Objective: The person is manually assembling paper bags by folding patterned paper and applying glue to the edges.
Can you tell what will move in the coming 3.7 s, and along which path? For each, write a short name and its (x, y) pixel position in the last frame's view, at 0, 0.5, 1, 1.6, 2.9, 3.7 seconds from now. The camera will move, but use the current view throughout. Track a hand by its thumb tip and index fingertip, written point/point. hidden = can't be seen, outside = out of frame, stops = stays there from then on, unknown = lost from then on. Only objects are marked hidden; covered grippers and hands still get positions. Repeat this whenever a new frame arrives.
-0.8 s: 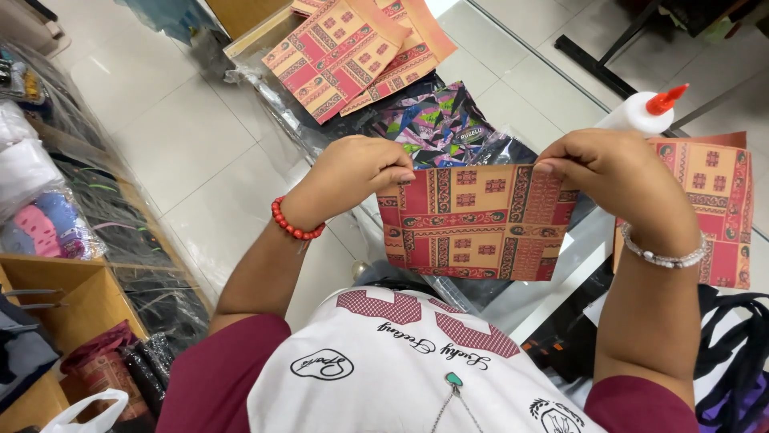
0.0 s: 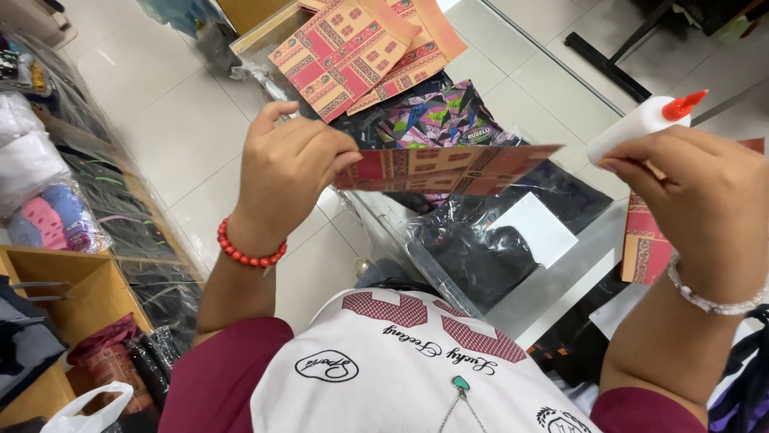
red and tan patterned paper bag: (442, 171) (443, 219) (475, 192) (424, 162) (334, 79) (334, 79)
red and tan patterned paper bag: (673, 223) (673, 223) (673, 223) (673, 223) (659, 246) (446, 221)
left hand: (362, 143)/(346, 156) (374, 202)/(358, 207) (368, 222)/(373, 201) (391, 194)/(395, 160) (415, 187)/(411, 146) (447, 258)/(475, 211)
right hand: (600, 154)/(613, 161) (540, 209)/(530, 195) (587, 168)/(584, 169) (477, 289)/(460, 270) (701, 258)/(717, 252) (631, 194)/(605, 185)

